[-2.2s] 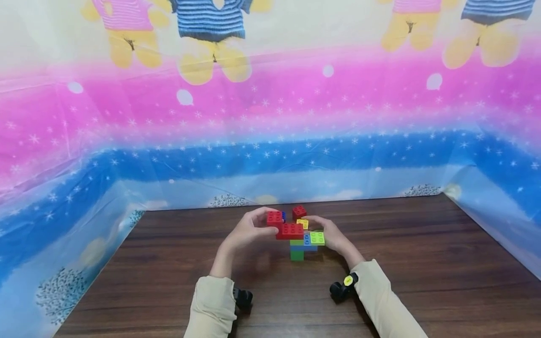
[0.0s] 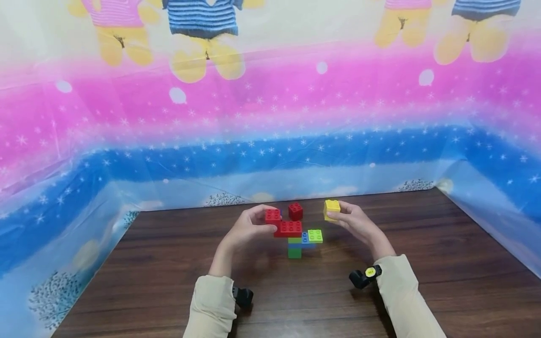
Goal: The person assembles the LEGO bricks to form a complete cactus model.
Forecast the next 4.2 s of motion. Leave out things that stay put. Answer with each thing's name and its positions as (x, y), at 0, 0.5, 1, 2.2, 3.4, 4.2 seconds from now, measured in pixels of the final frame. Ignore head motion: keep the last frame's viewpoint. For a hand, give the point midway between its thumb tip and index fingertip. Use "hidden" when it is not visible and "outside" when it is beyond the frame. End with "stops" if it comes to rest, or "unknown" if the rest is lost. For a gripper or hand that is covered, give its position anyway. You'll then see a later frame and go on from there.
yellow LEGO brick: (332, 209) (327, 214) (320, 216) (318, 220) stops
right hand: (320, 206) (315, 211) (310, 213) (308, 218) stops

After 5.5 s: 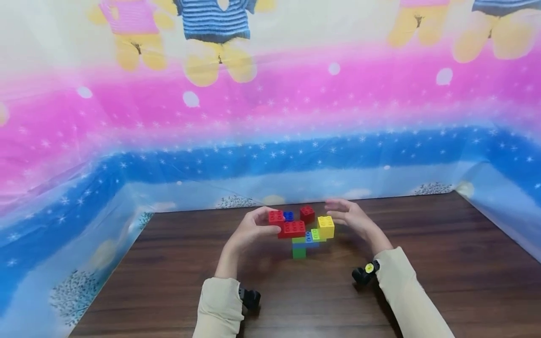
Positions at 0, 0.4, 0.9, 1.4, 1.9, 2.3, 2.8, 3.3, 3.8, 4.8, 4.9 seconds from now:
red square LEGO brick: (307, 214) (307, 214) (307, 212) (307, 214) (310, 214) (314, 213) (319, 209) (310, 205) (302, 210) (298, 215) (298, 215)
right hand: (319, 208) (306, 206) (301, 207) (301, 211) (304, 210) (308, 208) (312, 204) (303, 200) (295, 206) (291, 212) (291, 213)

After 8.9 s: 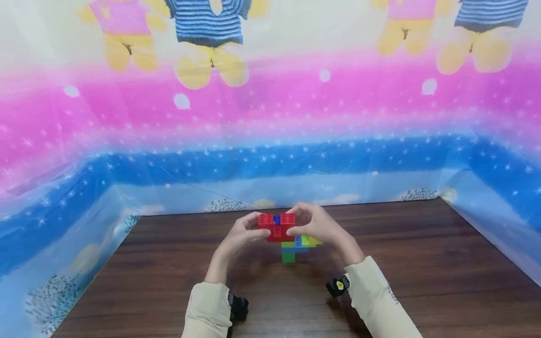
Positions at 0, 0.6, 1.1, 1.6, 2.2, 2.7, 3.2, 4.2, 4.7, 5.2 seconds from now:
dark blue LEGO brick: (277, 220) (277, 220) (277, 220) (277, 220) (277, 220) (277, 220) (276, 220) (259, 211) (257, 206) (264, 199)
left hand: (266, 221) (264, 223) (260, 223) (259, 217) (262, 213) (267, 213) (265, 218) (254, 211) (252, 203) (258, 196)

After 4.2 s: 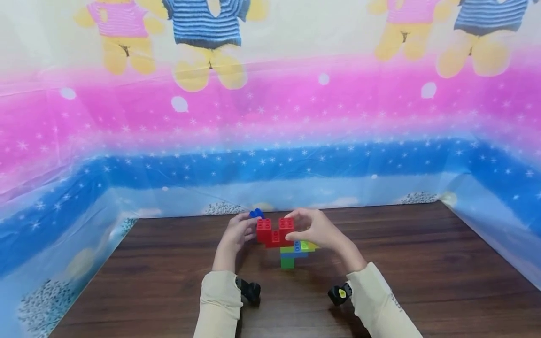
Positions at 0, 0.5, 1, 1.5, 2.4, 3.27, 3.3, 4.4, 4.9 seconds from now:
dark blue LEGO brick: (257, 215) (255, 210) (262, 203) (279, 208) (287, 215) stops
left hand: (252, 214) (250, 207) (256, 199) (274, 204) (281, 213) stops

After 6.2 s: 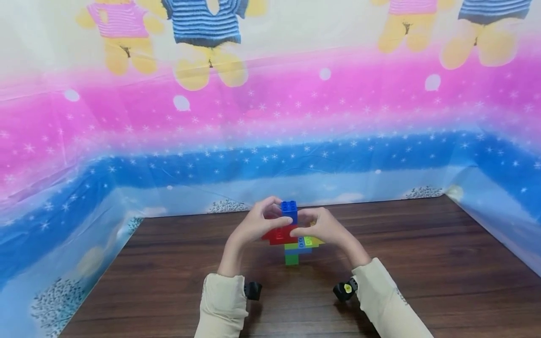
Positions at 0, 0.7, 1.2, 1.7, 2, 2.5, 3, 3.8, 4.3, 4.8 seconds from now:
multicolored LEGO cactus model: (291, 246) (297, 241) (301, 237) (305, 235) (304, 235) (302, 231) (290, 221) (285, 216) (286, 214) (289, 214)
yellow LEGO brick: (316, 241) (326, 237) (331, 234) (334, 232) (333, 231) (329, 224) (316, 206) stops
red square LEGO brick: (290, 229) (298, 223) (303, 216) (306, 214) (305, 212) (300, 209) (286, 200) (281, 196) (282, 195) (286, 196)
dark blue LEGO brick: (289, 212) (298, 204) (305, 197) (308, 196) (306, 194) (299, 191) (283, 183) (276, 180) (279, 180) (284, 182)
left hand: (282, 212) (283, 211) (284, 213) (286, 213) (285, 213) (281, 211) (269, 204) (264, 200) stops
right hand: (284, 221) (291, 215) (297, 210) (299, 208) (299, 206) (301, 202) (300, 199) (297, 206) (299, 208) (302, 207)

